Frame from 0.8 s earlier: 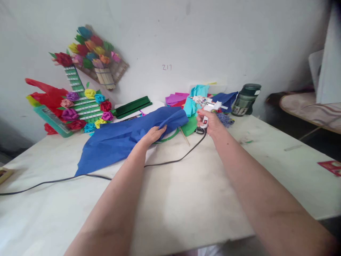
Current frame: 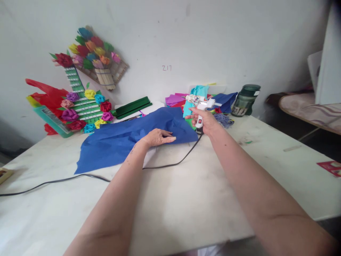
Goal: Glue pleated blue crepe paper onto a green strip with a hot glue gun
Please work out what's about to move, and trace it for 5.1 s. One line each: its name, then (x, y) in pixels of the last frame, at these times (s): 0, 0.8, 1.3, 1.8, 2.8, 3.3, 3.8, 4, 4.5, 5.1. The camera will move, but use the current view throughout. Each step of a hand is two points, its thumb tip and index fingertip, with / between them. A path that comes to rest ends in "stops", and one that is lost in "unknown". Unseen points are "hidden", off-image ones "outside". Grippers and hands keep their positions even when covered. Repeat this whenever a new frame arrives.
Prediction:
white hot glue gun: (202, 107) (190, 117) (190, 116) (187, 111) (182, 113) stops
left hand: (174, 139)/(174, 138) (178, 141)/(175, 129) (174, 146)/(173, 136) (170, 146)/(174, 136) (164, 143)/(170, 144) (170, 135)/(170, 136) (179, 133)/(179, 126) (180, 134)/(180, 128) (180, 136)/(179, 129) (179, 137)/(177, 129)
right hand: (191, 109)/(190, 110) (182, 119)/(179, 117) (182, 118)/(181, 117) (179, 111)/(179, 112) (175, 113)/(176, 114) (177, 113)/(176, 114) stops

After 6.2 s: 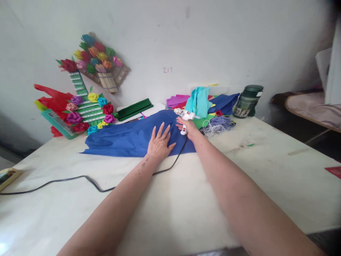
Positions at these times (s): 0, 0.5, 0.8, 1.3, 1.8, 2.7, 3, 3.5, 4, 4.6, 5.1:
left hand: (176, 143)/(173, 133) (175, 143)/(175, 135) (176, 141)/(175, 131) (178, 140)/(176, 131) (181, 139)/(178, 130) (180, 138)/(178, 122) (181, 139)/(178, 125) (182, 140)/(179, 126) (181, 141)/(179, 127) (177, 144)/(176, 132) (174, 146)/(175, 133)

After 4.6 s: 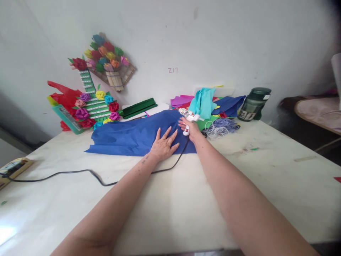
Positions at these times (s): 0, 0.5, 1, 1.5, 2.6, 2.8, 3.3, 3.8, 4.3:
white hot glue gun: (189, 117) (188, 118) (189, 114) (181, 127) (178, 128) (172, 131) stops
left hand: (178, 144)/(179, 132) (176, 145)/(177, 133) (151, 137)/(151, 134) (156, 155)/(154, 147) (141, 154)/(148, 150) (140, 153)/(147, 149) (145, 153)/(149, 146) (156, 152)/(159, 144) (158, 151)/(160, 143)
right hand: (182, 118)/(180, 118) (181, 118)/(180, 118) (181, 114)/(180, 115) (172, 128)/(173, 129) (170, 132)/(170, 130) (166, 135)/(165, 132) stops

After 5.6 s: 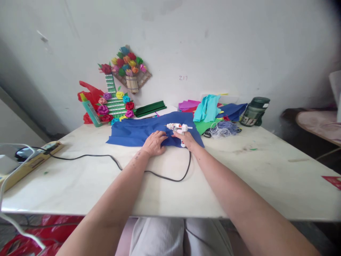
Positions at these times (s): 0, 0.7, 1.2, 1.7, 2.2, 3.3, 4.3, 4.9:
white hot glue gun: (180, 129) (180, 129) (189, 122) (180, 128) (182, 125) (179, 119) stops
left hand: (163, 147)/(169, 138) (166, 141)/(169, 138) (165, 133)/(165, 134) (165, 132)/(165, 129) (163, 131)/(161, 131) (162, 130)/(159, 133) (163, 127)/(158, 131) (154, 124)/(159, 119)
right hand: (174, 132)/(172, 132) (174, 131)/(172, 131) (184, 123)/(181, 122) (177, 130)/(170, 130) (179, 128)/(174, 126) (173, 121)/(171, 121) (175, 122)/(174, 123) (175, 123)/(173, 124)

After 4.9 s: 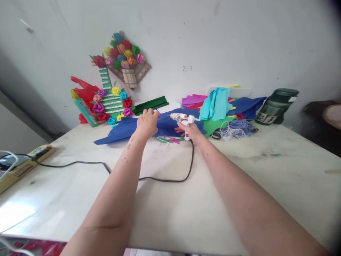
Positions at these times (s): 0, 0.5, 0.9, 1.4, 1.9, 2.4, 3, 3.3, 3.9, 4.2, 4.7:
left hand: (153, 125)/(159, 118) (162, 138)/(165, 134) (161, 140)/(165, 132) (162, 138)/(165, 133) (161, 140)/(165, 134) (161, 137)/(165, 133) (163, 136)/(166, 133) (163, 136)/(165, 134) (162, 135)/(164, 135) (162, 135)/(164, 135) (164, 142)/(165, 135)

